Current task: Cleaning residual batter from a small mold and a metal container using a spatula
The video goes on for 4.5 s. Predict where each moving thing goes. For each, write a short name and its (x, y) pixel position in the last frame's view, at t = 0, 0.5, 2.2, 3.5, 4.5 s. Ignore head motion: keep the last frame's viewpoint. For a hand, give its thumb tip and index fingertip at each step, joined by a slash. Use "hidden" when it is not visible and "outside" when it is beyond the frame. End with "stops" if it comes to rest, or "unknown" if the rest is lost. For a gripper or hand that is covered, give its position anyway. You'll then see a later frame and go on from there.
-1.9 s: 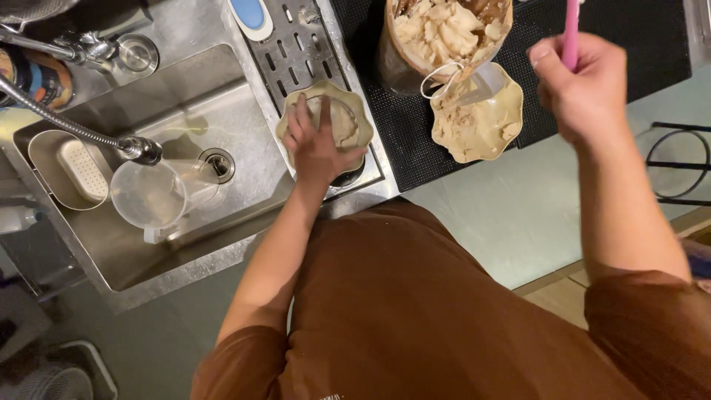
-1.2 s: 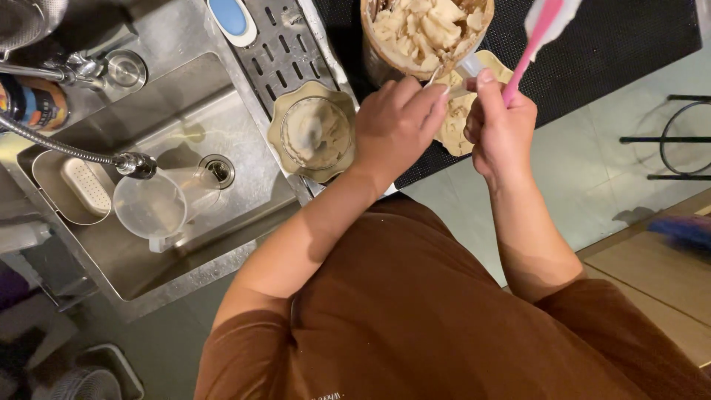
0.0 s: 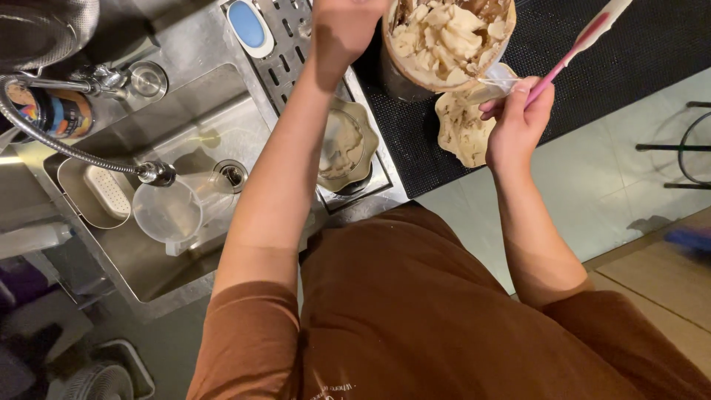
pink spatula with white blade: (569, 56) (542, 35) (583, 84) (333, 149) (322, 171)
round metal sieve: (341, 141) (341, 141) (341, 141) (328, 154) (340, 154)
clear plastic pitcher of beige batter: (447, 42) (423, 52) (431, 55) (391, 102) (391, 102)
left hand: outside/(351, 33) (363, 48)/(365, 81) (367, 57)/(398, 27) (336, 189)/(296, 136) (337, 189)/(307, 137)
right hand: (527, 87)/(522, 82) (523, 40)/(518, 51) (543, 112)/(533, 112) (344, 182)/(343, 155) (334, 196)/(332, 171)

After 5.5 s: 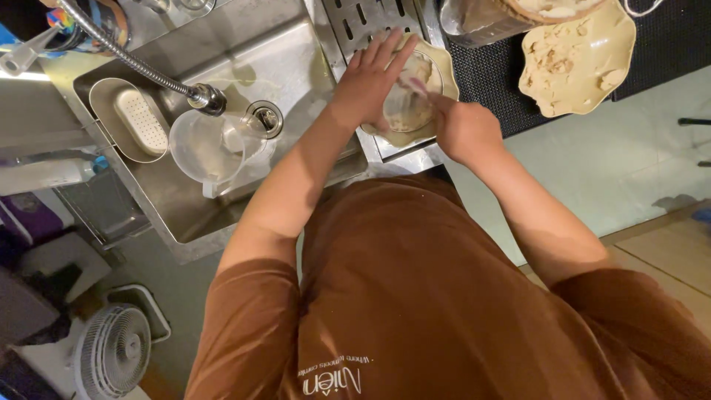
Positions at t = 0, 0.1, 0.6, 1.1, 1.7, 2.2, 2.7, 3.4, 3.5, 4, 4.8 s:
pink spatula with white blade: (420, 89) (437, 88) (401, 89) (421, 61) (429, 60) (398, 101) (430, 73) (394, 96) (401, 108) (416, 79) (410, 100)
round metal sieve: (410, 94) (411, 95) (408, 66) (408, 69) (407, 69) (408, 74) (415, 73) (411, 72) (411, 75) (415, 73) (412, 83)
empty yellow scalloped bowl: (412, 91) (413, 92) (409, 66) (411, 67) (412, 67) (414, 72) (417, 69) (414, 74) (415, 76) (418, 70) (415, 80)
left hand: (383, 135)/(414, 41) (386, 133)/(423, 43) (419, 113)/(374, 39) (407, 114)/(370, 44) (411, 116)/(371, 60) (412, 116)/(367, 62) (413, 120)/(399, 34) (402, 124)/(379, 52) (406, 126)/(382, 49) (414, 123)/(390, 40) (404, 133)/(402, 46)
right hand: (437, 111)/(418, 90) (448, 119)/(443, 107) (425, 113)/(402, 84) (432, 106)/(415, 77) (429, 103)/(424, 87) (422, 121)/(396, 90) (442, 120)/(433, 98) (397, 126)/(399, 97) (412, 120)/(413, 108) (437, 119)/(425, 98) (438, 120)/(417, 102)

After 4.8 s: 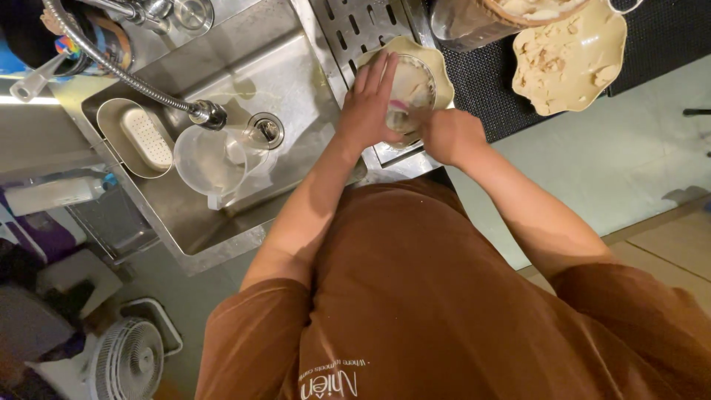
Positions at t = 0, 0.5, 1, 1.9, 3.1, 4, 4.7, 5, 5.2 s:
pink spatula with white blade: (403, 108) (408, 82) (401, 115) (409, 117) (399, 88) (415, 77) (418, 82) (413, 81) (394, 120)
left hand: (400, 140)/(393, 56) (401, 136)/(378, 59) (409, 130)/(369, 65) (410, 132)/(367, 68) (414, 127)/(367, 61) (404, 138)/(372, 64) (412, 134)/(376, 59) (401, 140)/(369, 66) (399, 137)/(376, 61)
right hand: (432, 126)/(411, 109) (429, 121)/(412, 94) (433, 131)/(403, 107) (434, 129)/(413, 115) (424, 116)/(411, 99) (419, 114)/(412, 87) (427, 119)/(420, 100) (418, 117)/(416, 104) (428, 137)/(420, 128)

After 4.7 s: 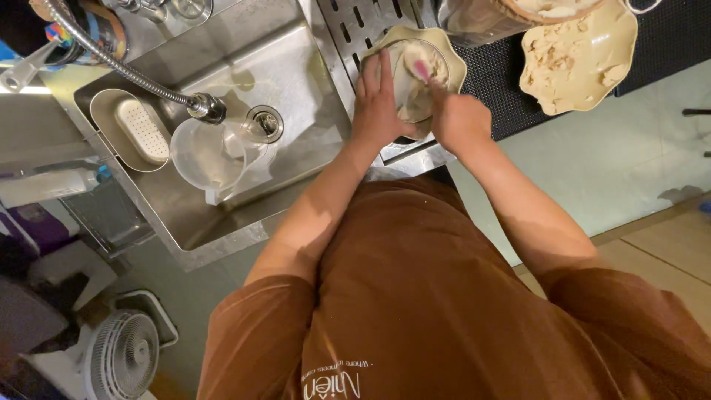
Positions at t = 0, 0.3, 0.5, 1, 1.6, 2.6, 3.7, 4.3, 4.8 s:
pink spatula with white blade: (425, 74) (421, 74) (400, 114) (430, 89) (426, 71) (432, 85) (407, 111) (413, 106) (446, 93)
round metal sieve: (413, 79) (412, 88) (414, 88) (411, 84) (413, 90) (411, 97) (420, 79) (418, 80) (416, 85)
empty yellow scalloped bowl: (416, 79) (414, 91) (413, 93) (420, 91) (430, 100) (427, 105) (437, 83) (436, 89) (426, 100)
left hand: (418, 128)/(383, 49) (406, 134)/(375, 57) (404, 131)/(382, 52) (413, 131)/(377, 63) (418, 137)/(385, 60) (382, 132)/(437, 53) (428, 123)/(380, 63) (419, 130)/(387, 59) (400, 132)/(416, 44)
right hand: (435, 113)/(427, 93) (425, 112)/(423, 97) (435, 132)/(426, 122) (444, 130)/(440, 122) (434, 112)/(428, 85) (446, 126)/(433, 93) (434, 133)/(414, 116) (443, 131)/(431, 122) (460, 127)/(452, 112)

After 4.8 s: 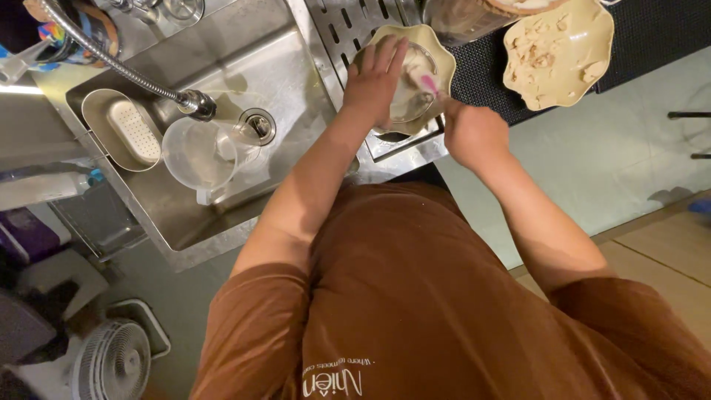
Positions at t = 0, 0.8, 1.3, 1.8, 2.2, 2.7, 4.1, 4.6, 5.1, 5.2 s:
pink spatula with white blade: (432, 88) (441, 91) (483, 95) (472, 78) (481, 44) (467, 48) (466, 88) (457, 103) (465, 118) (529, 47)
round metal sieve: (404, 82) (412, 84) (408, 82) (406, 56) (394, 64) (410, 76) (376, 72) (409, 92) (397, 86) (383, 82)
empty yellow scalloped bowl: (405, 79) (479, 77) stops
left hand: (389, 129)/(403, 42) (415, 131)/(403, 46) (435, 121)/(394, 47) (424, 94)/(379, 11) (359, 93)/(392, 73) (357, 89)/(399, 70) (383, 128)/(381, 103) (371, 139)/(399, 126) (360, 114)/(391, 103) (356, 113)/(375, 105)
right hand: (446, 120)/(439, 107) (471, 99)/(462, 113) (505, 114)/(494, 132) (483, 97)/(467, 110) (491, 79)/(469, 86) (480, 84)/(465, 90) (483, 126)/(468, 139) (485, 121)/(474, 129) (496, 134)/(482, 139) (546, 88)/(523, 90)

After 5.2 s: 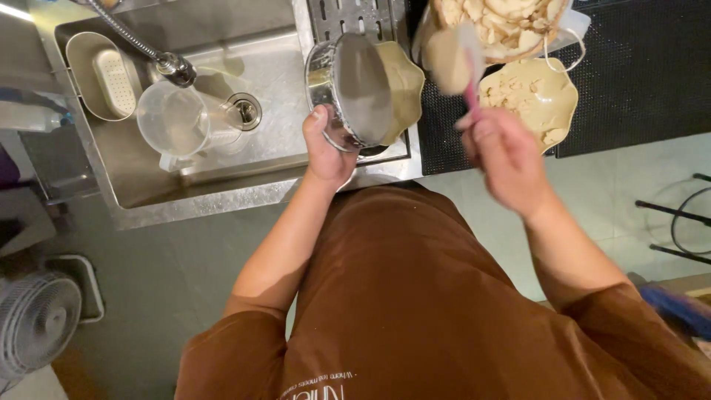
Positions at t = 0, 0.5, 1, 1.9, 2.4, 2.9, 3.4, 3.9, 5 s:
pink spatula with white blade: (470, 87) (491, 24) (469, 63) (460, 111) (415, 124) (383, 101) (357, 116) (382, 83) (360, 115)
round metal sieve: (350, 91) (340, 94) (332, 86) (367, 89) (360, 72) (366, 88) (374, 92) (372, 98) (376, 88)
empty yellow scalloped bowl: (398, 91) (398, 91) (398, 91) (398, 91) (330, 46) (343, 59) (349, 67) (342, 63) (349, 57)
left hand: (318, 113)/(339, 110) (321, 104)/(335, 98) (315, 89)/(327, 71) (381, 123)/(361, 53) (383, 117)/(344, 40) (355, 133)/(343, 52) (354, 136)/(348, 57) (363, 140)/(341, 59) (368, 136)/(360, 52)
right hand: (479, 127)/(461, 124) (510, 61)/(504, 27) (490, 123)/(482, 85) (466, 151)/(456, 145) (425, 156)/(422, 147) (398, 132)/(393, 123) (380, 136)/(371, 125) (385, 115)/(373, 99) (369, 133)/(368, 116)

